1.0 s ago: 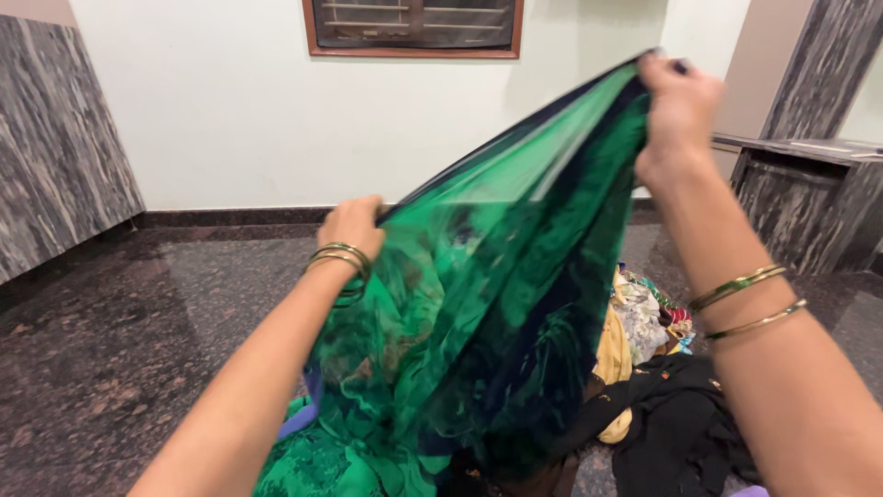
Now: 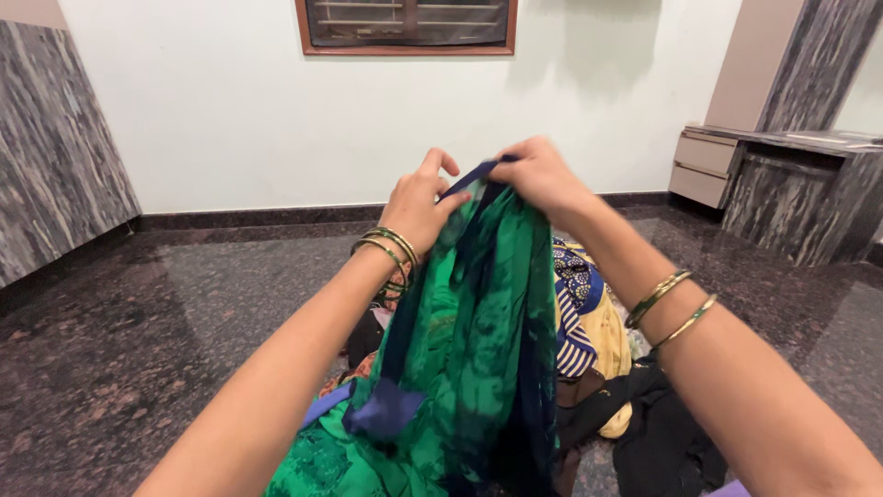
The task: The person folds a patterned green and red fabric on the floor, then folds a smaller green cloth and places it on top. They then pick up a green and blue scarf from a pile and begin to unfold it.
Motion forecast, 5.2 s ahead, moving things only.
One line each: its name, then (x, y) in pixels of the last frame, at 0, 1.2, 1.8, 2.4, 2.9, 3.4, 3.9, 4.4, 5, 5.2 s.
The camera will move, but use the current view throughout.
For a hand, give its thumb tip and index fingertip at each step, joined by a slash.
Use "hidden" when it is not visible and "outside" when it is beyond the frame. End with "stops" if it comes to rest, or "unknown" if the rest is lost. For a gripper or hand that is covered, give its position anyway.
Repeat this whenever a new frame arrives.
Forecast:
green patterned scarf with blue border: (455, 345) (461, 355) (469, 342) (452, 355) (483, 332) (463, 353) (469, 337) (479, 319) (469, 311) (431, 284)
left hand: (465, 196)/(450, 185) (458, 212)/(446, 222) (421, 217)/(417, 222) (480, 197)/(468, 196) (407, 210)/(401, 230) (469, 204)/(465, 207) (458, 222)/(446, 235) (377, 209)/(374, 191) (317, 177)/(316, 170) (385, 127)/(368, 63)
right hand: (487, 171)/(481, 176) (477, 187)/(475, 194) (658, 102)/(646, 106) (477, 202)/(476, 200) (652, 120)/(661, 123) (481, 205)/(482, 196) (569, 135)/(576, 135) (607, 118)/(614, 131) (630, 121)/(640, 127) (626, 127)/(637, 137)

